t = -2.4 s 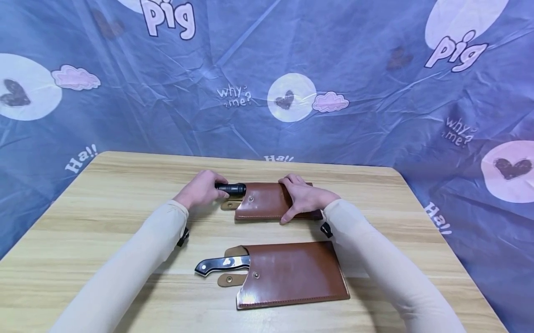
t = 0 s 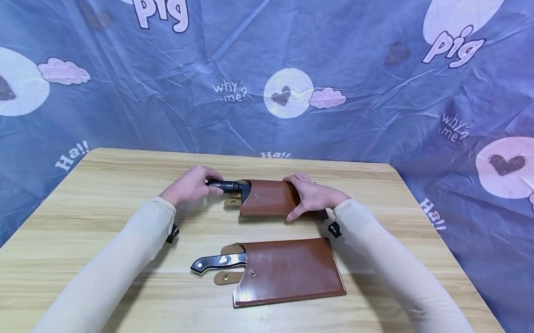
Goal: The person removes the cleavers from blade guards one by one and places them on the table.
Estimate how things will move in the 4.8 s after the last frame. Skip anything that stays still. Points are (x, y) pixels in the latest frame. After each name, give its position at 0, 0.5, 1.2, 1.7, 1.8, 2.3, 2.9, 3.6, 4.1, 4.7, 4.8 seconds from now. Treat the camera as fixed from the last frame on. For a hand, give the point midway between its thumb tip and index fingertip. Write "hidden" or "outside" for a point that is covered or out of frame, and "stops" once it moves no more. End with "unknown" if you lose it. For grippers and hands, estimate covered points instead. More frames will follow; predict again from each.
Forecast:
left hand: (226, 187) (225, 188) (225, 187) (222, 188) (223, 187) (221, 185) (219, 185) (220, 183) (217, 182) (212, 181) (212, 181)

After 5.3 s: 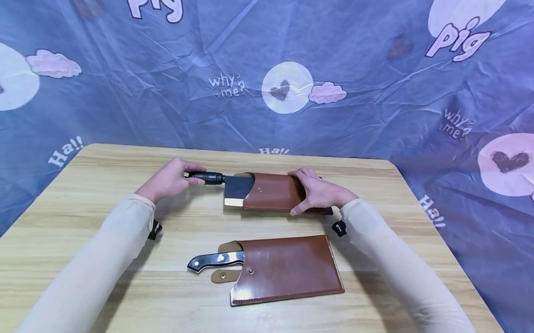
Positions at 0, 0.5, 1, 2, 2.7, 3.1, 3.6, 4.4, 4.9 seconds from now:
black-bladed cleaver with round black handle: (227, 181) (225, 182) (225, 183) (223, 183) (219, 184) (220, 186) (220, 185) (219, 185) (216, 185)
left hand: (208, 177) (205, 177) (203, 177) (199, 176) (195, 177) (196, 179) (195, 180) (192, 177) (189, 177)

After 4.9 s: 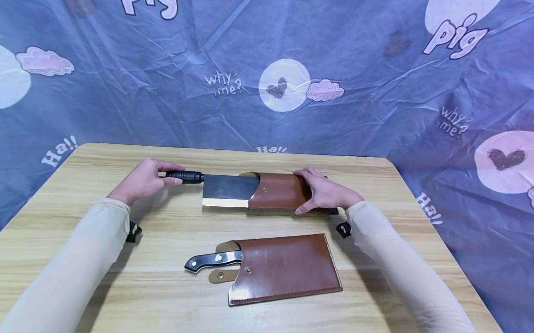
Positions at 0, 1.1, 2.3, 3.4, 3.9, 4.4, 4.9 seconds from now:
black-bladed cleaver with round black handle: (213, 184) (214, 185) (209, 182) (199, 178) (196, 179) stops
brown leather blade guard: (291, 191) (294, 192) (297, 190) (315, 186) (327, 185) stops
left hand: (185, 177) (185, 176) (178, 173) (162, 173) (158, 173) (158, 177) (160, 179)
right hand: (300, 193) (302, 193) (307, 192) (331, 188) (342, 188) stops

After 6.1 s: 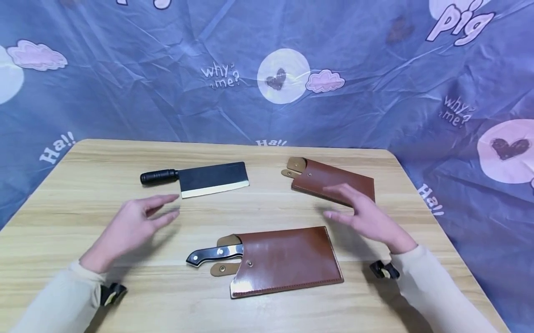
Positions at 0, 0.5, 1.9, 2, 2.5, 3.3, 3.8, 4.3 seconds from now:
left hand: (180, 205) (204, 234) (213, 258) (213, 258) (214, 259) (215, 257) stops
right hand: (331, 202) (322, 229) (303, 256) (303, 257) (304, 263) (304, 263) (307, 262) (309, 261)

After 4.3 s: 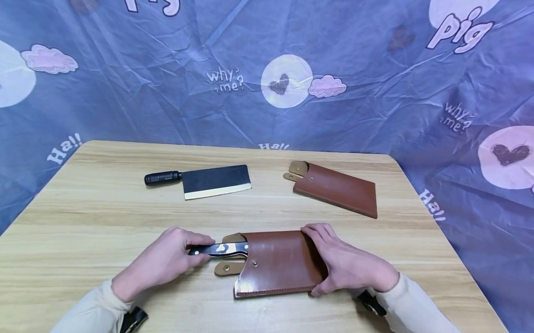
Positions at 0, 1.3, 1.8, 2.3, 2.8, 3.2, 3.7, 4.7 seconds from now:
silver cleaver with riveted black handle: (234, 248) (235, 240) (234, 238) (233, 237) (231, 235) stops
brown leather blade guard: (290, 261) (295, 253) (295, 253) (296, 251) (297, 249) (298, 248) stops
left hand: (217, 254) (210, 244) (206, 241) (201, 239) (198, 237) (195, 238) (194, 235) (190, 236)
right hand: (311, 263) (315, 255) stops

